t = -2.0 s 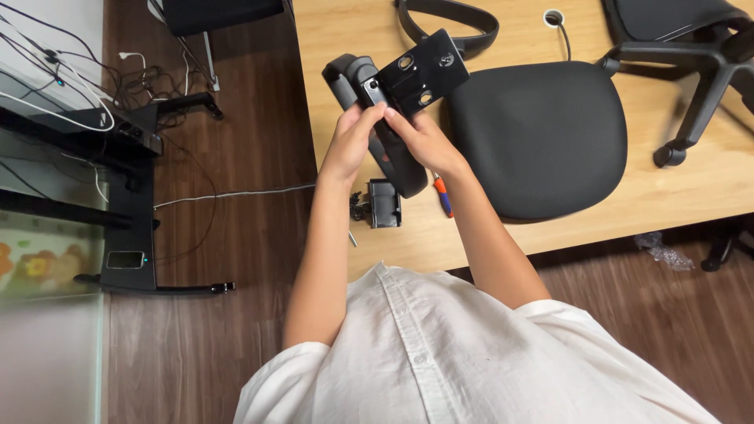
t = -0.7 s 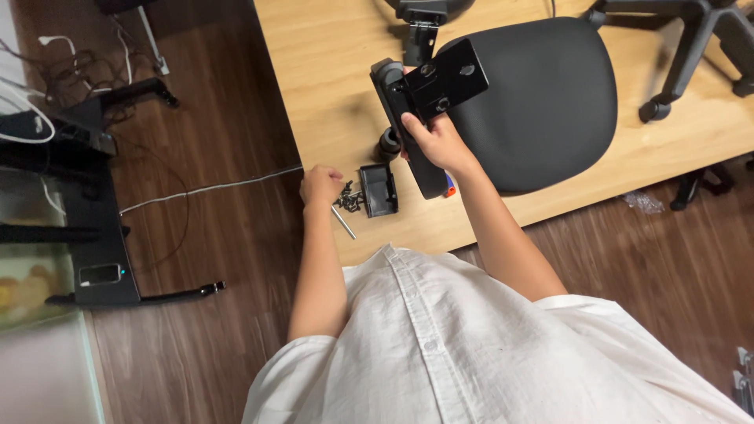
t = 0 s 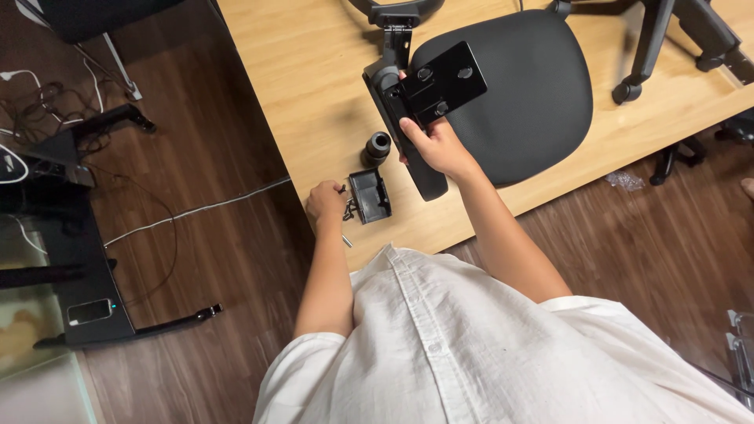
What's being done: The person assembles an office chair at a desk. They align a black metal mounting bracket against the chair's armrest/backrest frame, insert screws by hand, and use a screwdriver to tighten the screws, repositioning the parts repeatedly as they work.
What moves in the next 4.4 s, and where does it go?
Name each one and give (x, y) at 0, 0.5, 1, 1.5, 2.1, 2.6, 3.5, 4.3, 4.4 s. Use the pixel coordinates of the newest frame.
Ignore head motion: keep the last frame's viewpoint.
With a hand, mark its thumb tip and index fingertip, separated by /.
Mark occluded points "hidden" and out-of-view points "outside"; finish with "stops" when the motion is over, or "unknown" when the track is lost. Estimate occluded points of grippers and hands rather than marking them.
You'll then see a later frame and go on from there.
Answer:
black chair armrest with metal mounting bracket: (415, 111) (420, 103) (422, 95) (420, 103) stops
small black screw: (342, 188) (326, 149) (342, 99) (400, 88) (402, 83) stops
left hand: (345, 193)/(339, 188) (328, 152)/(322, 148) (340, 110)/(335, 94) (399, 95)/(398, 72) (406, 95)/(402, 69) (401, 86)/(401, 74) (402, 83)/(396, 55) (399, 88)/(393, 56) (401, 91)/(398, 55)
right hand: (402, 121)/(399, 108) (410, 111)/(409, 109) (411, 103)/(409, 96) (408, 118)/(415, 66) (404, 114)/(401, 93) (403, 111)/(399, 85) (401, 112)/(396, 101) stops

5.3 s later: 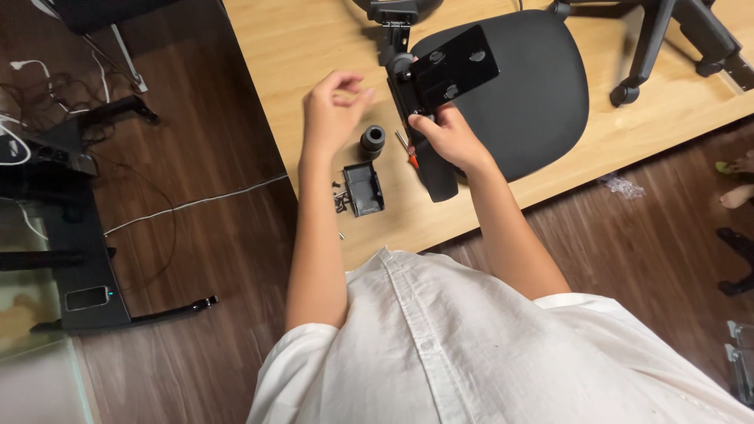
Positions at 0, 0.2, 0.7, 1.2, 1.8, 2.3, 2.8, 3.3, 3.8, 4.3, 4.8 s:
black chair armrest with metal mounting bracket: (426, 104) (425, 102) (429, 99) (433, 94) (429, 100) (420, 114) (424, 114) (422, 111) (414, 116) (433, 113) (445, 120)
small black screw: (406, 77) (407, 76) (413, 73) (418, 67) (412, 70) (404, 87) (407, 90) (412, 86) (393, 98) (416, 91) (424, 100)
small black screw: hidden hidden hidden hidden (388, 104) (395, 90) (394, 92) (362, 102) (312, 148) (321, 148) (333, 163)
left hand: (371, 93)/(360, 78) (340, 127)/(335, 122) (338, 189)/(344, 182) (349, 151)/(345, 146) (395, 107)/(394, 93) (397, 91)/(385, 75) (397, 93)/(387, 74) (364, 108)/(363, 96) (318, 151)/(311, 143) (325, 153)/(315, 133) (336, 169)/(328, 147)
right hand: (411, 119)/(409, 109) (411, 117)/(410, 107) (415, 116)/(417, 102) (418, 112)/(419, 104) (412, 113)/(412, 106) (408, 131)/(403, 111) (413, 136)/(409, 98) (417, 130)/(421, 84) (398, 138)/(400, 126) (419, 131)/(420, 120) (427, 140)/(427, 125)

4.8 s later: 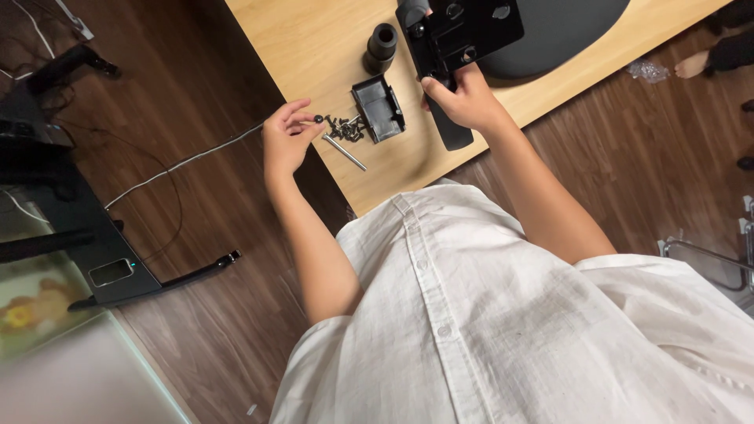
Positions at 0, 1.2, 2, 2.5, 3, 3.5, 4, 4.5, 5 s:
black chair armrest with metal mounting bracket: (445, 53) (465, 49) (456, 59) (455, 49) (454, 50) (449, 53) (446, 49) stops
small black screw: (418, 31) hidden (421, 20) (426, 10) (420, 14) hidden hidden hidden (418, 12)
small black screw: (318, 119) (460, 50) (453, 65) (459, 60) (453, 58) (447, 56) (441, 55) (444, 53) (447, 52)
left hand: (323, 126)/(310, 101) (456, 57)/(456, 44) (442, 70)/(447, 57) (458, 67)/(450, 50) (454, 62)/(449, 50) (435, 57)/(442, 45) (443, 64)/(435, 36) (438, 69)/(438, 50) (444, 61)/(441, 39)
right hand: (425, 81)/(424, 62) (436, 69)/(430, 62) (457, 41)/(426, 77) (481, 28)/(427, 68) (481, 31)/(426, 65) (490, 22)/(415, 55) (470, 24)/(424, 72) (471, 35)/(417, 67) (479, 25)/(428, 76)

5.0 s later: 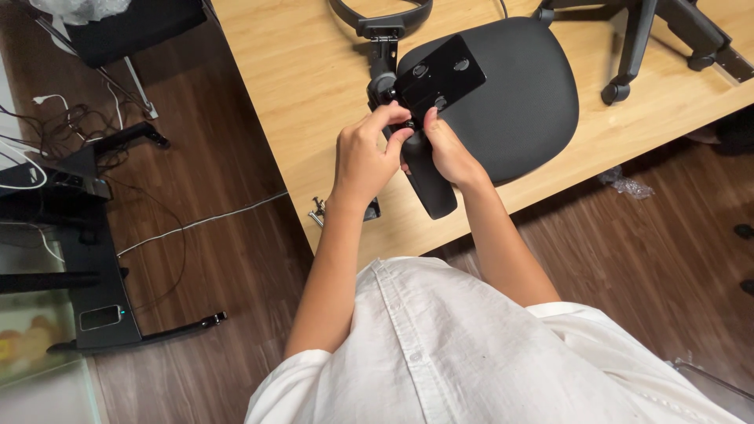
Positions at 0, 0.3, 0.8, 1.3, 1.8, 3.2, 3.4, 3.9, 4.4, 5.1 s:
black chair armrest with metal mounting bracket: (417, 120) (419, 119) (421, 118) (419, 118) (414, 118) (409, 121) (406, 117) (388, 97) (338, 86) (318, 92)
orange and blue screwdriver: hidden hidden hidden hidden hidden hidden hidden (426, 193) (402, 175) (424, 118)
small black screw: (391, 94) hidden hidden hidden hidden (385, 96) (386, 92) (366, 66) (318, 57) (299, 70)
small black screw: (411, 124) hidden hidden hidden hidden (407, 128) (407, 126) (385, 105) (345, 94) (329, 104)
left hand: (409, 130)/(405, 114) (416, 134)/(416, 118) (416, 133)/(415, 117) (404, 131)/(411, 120) (412, 131)/(406, 123) (394, 113)/(407, 128) (396, 108)/(403, 116) (375, 81)/(392, 81) (331, 72)/(338, 69) (315, 83)/(321, 83)
right hand: (436, 106)/(402, 143) (435, 106)/(396, 121) (434, 101)/(398, 118) (423, 105)/(397, 140) (419, 108)/(400, 144) (423, 106)/(398, 135) (424, 104)/(395, 128) (442, 114)/(432, 68) (394, 192)/(408, 171) (425, 132)/(433, 118)

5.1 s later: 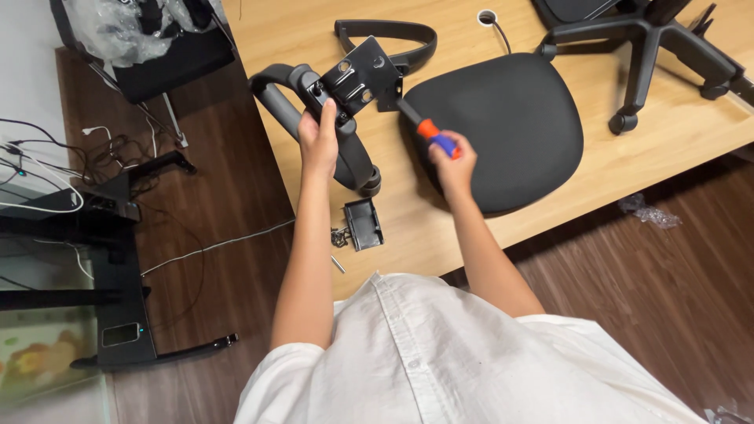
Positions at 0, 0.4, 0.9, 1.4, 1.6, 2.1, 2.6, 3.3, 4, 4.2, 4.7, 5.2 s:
black chair armrest with metal mounting bracket: (332, 108) (339, 114) (359, 120) (361, 119) (361, 119) (372, 122) (377, 122) stops
orange and blue screwdriver: (431, 133) (474, 61) (396, 47) (391, 51) (391, 52) (380, 48) (404, 55) (391, 64) (389, 75) (385, 70) (393, 81) (396, 79)
small black screw: (316, 90) (330, 92) (350, 94) (352, 95) (353, 96) hidden hidden hidden hidden hidden hidden hidden
left hand: (329, 101)/(335, 101) (342, 104)/(348, 108) (361, 106)/(371, 108) (364, 105)/(372, 107) (366, 106)/(372, 108) (376, 111)/(384, 115) (381, 110)/(389, 113) (385, 114)/(393, 116) stops
right hand: (433, 146)/(441, 134) (497, 54)/(495, 42) (390, 33)/(410, 12) (381, 41)/(401, 21) (382, 41)/(402, 22) (389, 40)/outside (394, 13)/outside (396, 64)/(396, 18) (391, 63)/(392, 44) (425, 81)/(387, 38) (392, 76)/(397, 50) (386, 85)/(394, 46)

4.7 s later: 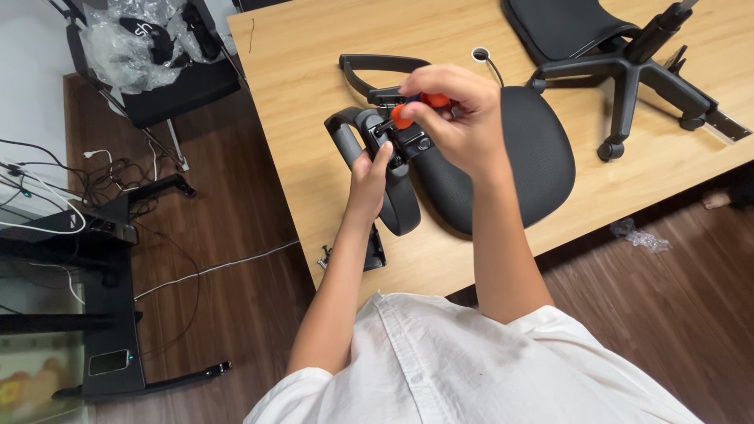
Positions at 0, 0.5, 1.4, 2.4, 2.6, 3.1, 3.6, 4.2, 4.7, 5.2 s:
orange and blue screwdriver: (408, 113) (408, 111) (416, 115) (407, 122) (415, 123) (410, 118) (413, 126) (416, 136) (411, 126) (417, 121)
right hand: (404, 109)/(411, 86) (397, 117)/(406, 82) (403, 117)/(413, 70) (422, 131)/(412, 99) (403, 118)/(433, 92) (428, 128)/(417, 92) (428, 148)/(415, 107) (411, 155)/(424, 126) (411, 140)/(420, 111) (412, 130)/(424, 97)

